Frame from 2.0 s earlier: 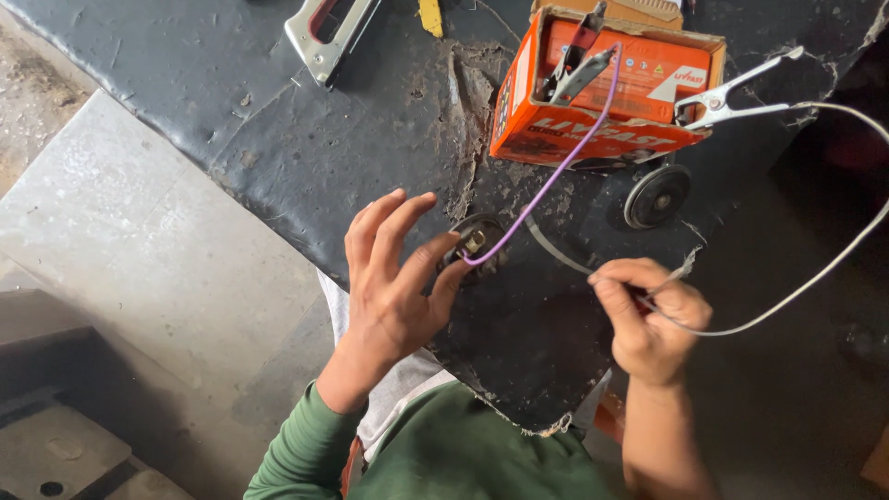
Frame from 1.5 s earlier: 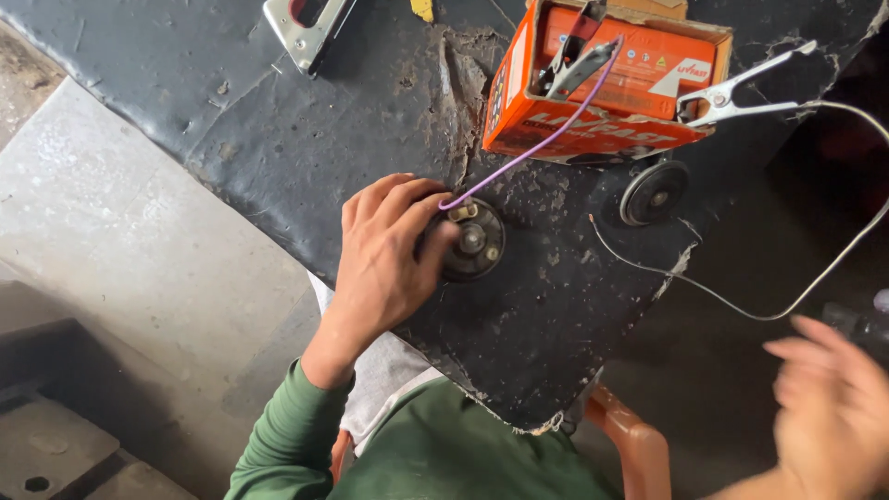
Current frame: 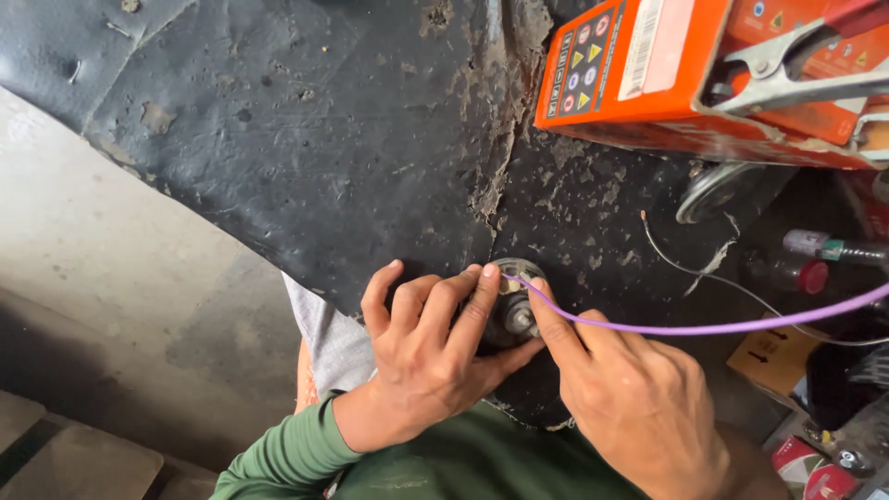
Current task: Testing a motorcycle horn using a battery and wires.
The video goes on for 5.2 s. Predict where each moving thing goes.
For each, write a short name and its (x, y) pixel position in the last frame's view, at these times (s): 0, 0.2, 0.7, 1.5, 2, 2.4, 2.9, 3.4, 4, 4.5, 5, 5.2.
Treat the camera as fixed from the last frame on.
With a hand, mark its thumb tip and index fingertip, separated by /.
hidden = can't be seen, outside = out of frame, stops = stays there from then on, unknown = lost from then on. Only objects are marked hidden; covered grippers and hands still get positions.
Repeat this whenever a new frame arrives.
round black motorcycle horn: (514, 303) (513, 302) (514, 301) (520, 307) (522, 306) (520, 310) (524, 321) (525, 324) (521, 317) (504, 294) (496, 300) (497, 304)
red-handled screwdriver: hidden hidden hidden hidden hidden (595, 287) (617, 380) (606, 375) (559, 332) (579, 342) (553, 345) (506, 345)
left hand: (533, 328)/(491, 267) (533, 330)/(491, 265) (536, 331)/(493, 266) (540, 335)/(499, 271) (540, 334)/(502, 270) (546, 341)/(496, 261) (561, 352)/(493, 283) (558, 352)/(497, 285) (549, 334)/(490, 279) (511, 309)/(476, 267) (496, 309)/(466, 274) (512, 321)/(467, 274)
right hand: (571, 343)/(538, 283) (571, 341)/(536, 280) (571, 342)/(537, 280) (573, 345)/(543, 280) (570, 346)/(533, 280) (622, 325)/(620, 290) (648, 421)/(645, 387) (639, 428)/(641, 398) (631, 428)/(585, 328) (618, 408)/(578, 330) (596, 378)/(558, 323) (532, 398)/(535, 364)

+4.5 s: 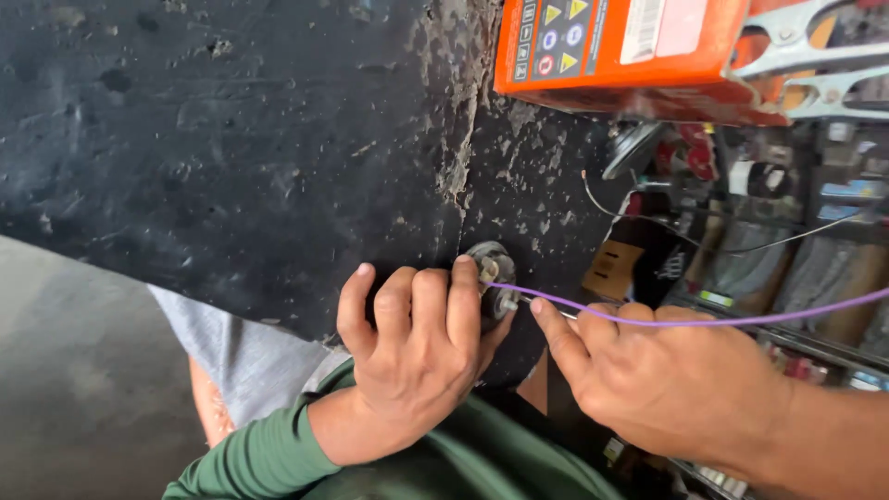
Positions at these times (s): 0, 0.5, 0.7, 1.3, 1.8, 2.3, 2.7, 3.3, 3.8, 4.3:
round black motorcycle horn: (493, 281) (486, 288) (486, 292) (491, 286) (498, 272) (504, 287) (516, 297) (530, 294) (530, 305) (524, 307)
thin grey wire: (757, 247) (757, 247) (757, 247) (757, 247) (757, 247) (757, 247) (757, 247) (757, 247) (888, 274) outside
red-handled screwdriver: (564, 314) (556, 321) (548, 333) (559, 318) (567, 296) (574, 314) (675, 357) (511, 321) stops
purple wire: (702, 324) (702, 324) (702, 324) (702, 324) (702, 324) (702, 324) (702, 324) (702, 324) (726, 182) (714, 192)
left hand: (502, 294)/(459, 258) (487, 298)/(451, 267) (503, 307)/(450, 267) (512, 293)/(454, 263) (506, 283)/(459, 254) (515, 298)/(467, 262) (532, 312)/(494, 266) (529, 327)/(533, 251) (518, 328)/(551, 263) (515, 331)/(552, 270)
right hand: (600, 365)/(552, 302) (589, 344)/(546, 300) (565, 380)/(561, 346) (776, 378)/(675, 382) (751, 382)/(670, 376) (704, 429)/(698, 362) (861, 475)/(757, 406) (614, 302)/(622, 302) (615, 254)/(628, 252) (573, 282)/(595, 276)

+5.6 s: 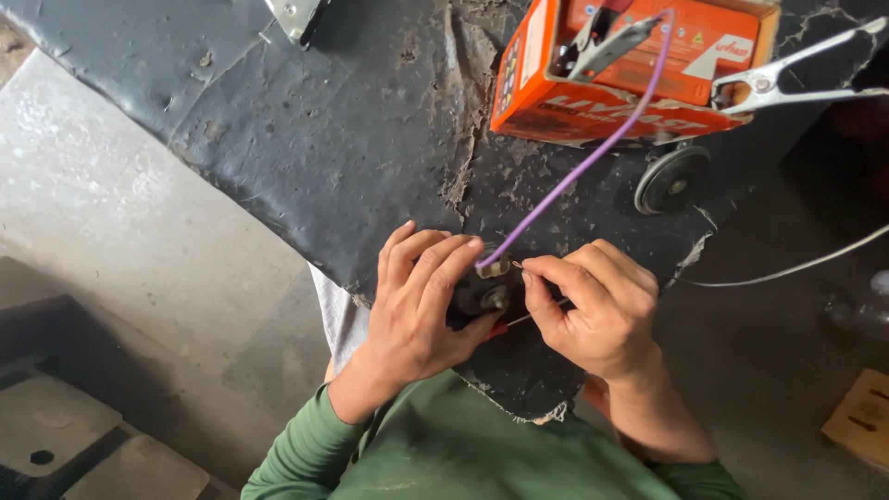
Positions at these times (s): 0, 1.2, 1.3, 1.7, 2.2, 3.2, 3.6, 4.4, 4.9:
round black motorcycle horn: (488, 286) (483, 285) (484, 285) (483, 284) (482, 283) (483, 262) (486, 267) (476, 262) (476, 253)
thin grey wire: (792, 268) (774, 279) (775, 280) (777, 278) (781, 312) (790, 243) stops
red-handled screwdriver: (508, 325) (508, 325) (508, 325) (508, 325) (508, 325) (517, 333) (621, 325) (608, 307) (568, 308)
purple wire: (594, 156) (633, 173) (634, 173) (635, 170) (548, 239) stops
left hand: (494, 312)/(475, 241) (495, 314)/(469, 246) (495, 314)/(467, 246) (495, 312)/(467, 246) (494, 312)/(467, 244) (495, 308)/(452, 209) (496, 308)/(456, 216) (491, 308)/(446, 213) (490, 304)/(449, 208)
right hand: (530, 265)/(535, 261) (523, 258)/(528, 254) (522, 259)/(528, 254) (522, 257)/(526, 255) (554, 271)/(562, 274) (483, 386)/(490, 361) (656, 327)/(678, 311) (643, 307)/(622, 286) (632, 350)/(575, 301)

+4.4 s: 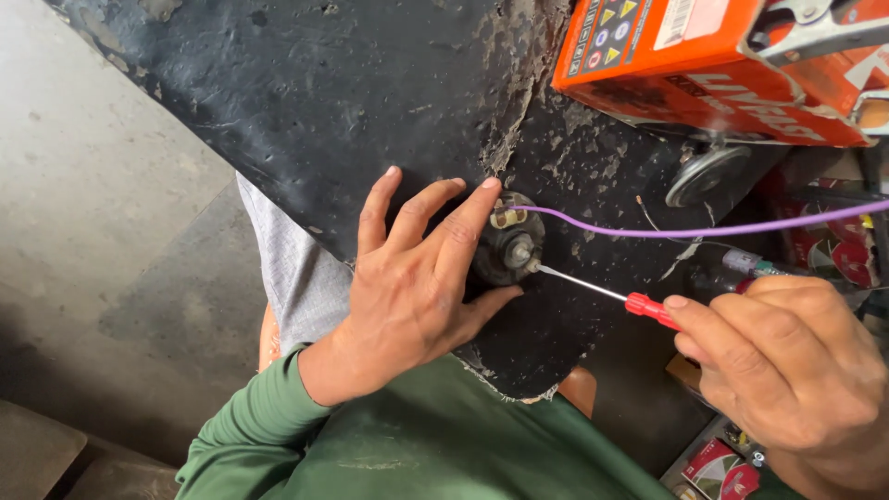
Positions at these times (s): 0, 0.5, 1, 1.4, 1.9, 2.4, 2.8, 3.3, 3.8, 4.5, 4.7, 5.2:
round black motorcycle horn: (510, 240) (514, 232) (511, 219) (493, 190) (485, 179) (527, 230) (525, 228) (522, 231) (524, 232) (521, 227) (513, 214) (543, 219)
thin grey wire: (722, 244) (722, 244) (722, 244) (722, 244) (722, 244) (722, 244) (722, 244) (722, 244) (722, 244) (819, 263) (814, 270) (879, 272)
red-handled screwdriver: (633, 301) (588, 294) (607, 278) (607, 297) (556, 258) (527, 267) (588, 316) (572, 262) (576, 277) (632, 266) stops
purple wire: (708, 232) (708, 232) (708, 232) (708, 232) (708, 232) (673, 330) (729, 334) (752, 357) (760, 390) (819, 141) (799, 109) outside
left hand: (510, 292)/(490, 178) (512, 289)/(498, 172) (501, 270)/(490, 172) (479, 219)/(467, 162) (467, 204)/(461, 144) (490, 252)/(507, 186) (499, 263)/(514, 193) (504, 263)/(523, 193) (517, 250)/(528, 193) (519, 242)/(537, 166) (513, 242)/(522, 153) (543, 166)/(545, 139)
right hand: (689, 312)/(678, 290) (680, 359)/(627, 302) (675, 306)/(598, 261) (673, 342)/(602, 291) (639, 365)/(598, 284) (590, 342)/(557, 285) (599, 319)/(557, 274) (593, 316)/(566, 272) (575, 307)/(548, 281) (679, 229)/(704, 198) (670, 220)/(676, 210) (628, 190)/(644, 188)

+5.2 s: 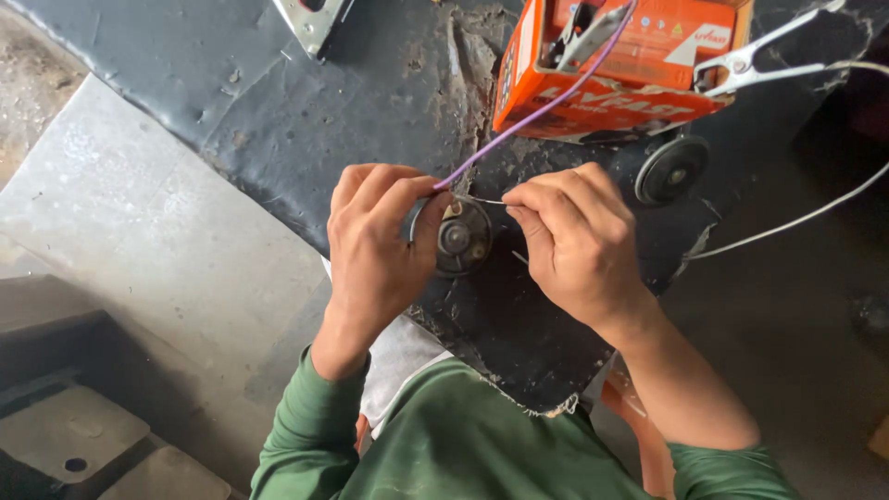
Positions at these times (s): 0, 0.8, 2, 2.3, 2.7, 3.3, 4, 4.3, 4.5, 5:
round black motorcycle horn: (454, 235) (460, 238) (467, 243) (468, 242) (470, 243) (471, 241) (455, 237) (451, 240) (457, 242) (463, 242)
thin grey wire: (792, 224) (783, 209) (797, 210) (795, 212) (797, 209) (796, 212) (756, 234) stops
red-handled screwdriver: (521, 258) (521, 258) (521, 258) (521, 258) (521, 258) (521, 258) (555, 291) (573, 297) (550, 290) (522, 270)
purple wire: (549, 107) (562, 110) (557, 117) (558, 117) (558, 117) (560, 117) (556, 127) (497, 179) stops
left hand: (445, 199)/(433, 180) (450, 209)/(444, 195) (460, 217)/(459, 202) (460, 217)/(459, 202) (462, 219)/(461, 204) (463, 220)/(464, 203) (449, 228)/(436, 190) (470, 308)/(427, 189) (472, 295)/(434, 198) (473, 291)/(436, 203)
right hand: (511, 202)/(514, 197) (496, 201)/(500, 193) (505, 201)/(513, 199) (506, 203)/(514, 199) (507, 198)/(515, 195) (508, 203)/(518, 198) (573, 290)/(589, 266) (573, 306)/(580, 294) (575, 299)/(570, 283) (565, 300)/(552, 274)

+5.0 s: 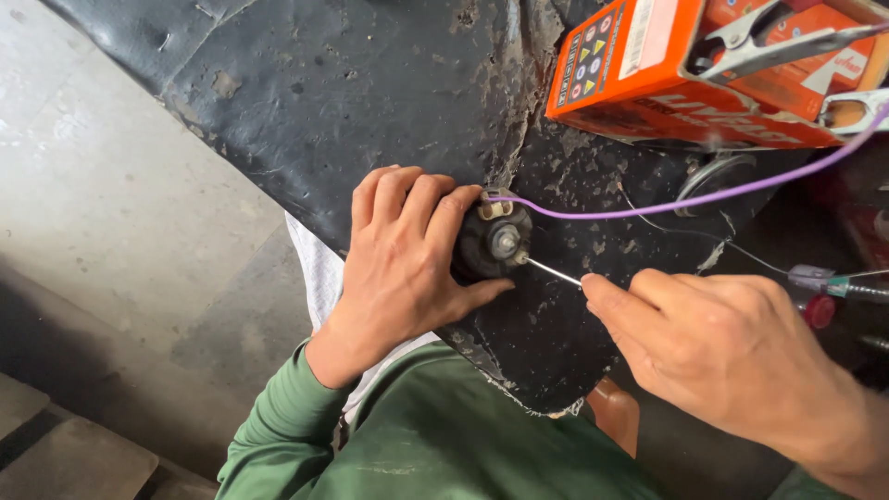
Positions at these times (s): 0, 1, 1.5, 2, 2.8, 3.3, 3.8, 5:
round black motorcycle horn: (496, 236) (486, 200) (491, 223) (487, 216) (478, 203) (484, 211) (483, 220) (522, 229)
thin grey wire: (764, 265) (764, 265) (764, 265) (764, 265) (764, 265) (764, 265) (838, 265) outside
red-handled screwdriver: (569, 279) (563, 261) (551, 264) (568, 271) (550, 258) (582, 268) (557, 296) (557, 296)
purple wire: (715, 197) (715, 197) (715, 197) (715, 197) (715, 197) (715, 197) (715, 197) (725, 109)
left hand: (497, 289)/(473, 188) (478, 256)/(463, 158) (488, 274)/(469, 179) (489, 264)/(462, 178) (488, 238)/(452, 172) (488, 262)/(455, 175) (504, 261)/(468, 161) (503, 200)/(516, 183)
right hand: (606, 313)/(598, 284) (619, 279)/(560, 240) (584, 304)/(564, 257) (613, 319)/(561, 266) (627, 323)/(576, 262) (597, 286)/(573, 273) (635, 228)/(643, 202) (567, 207)/(552, 186)

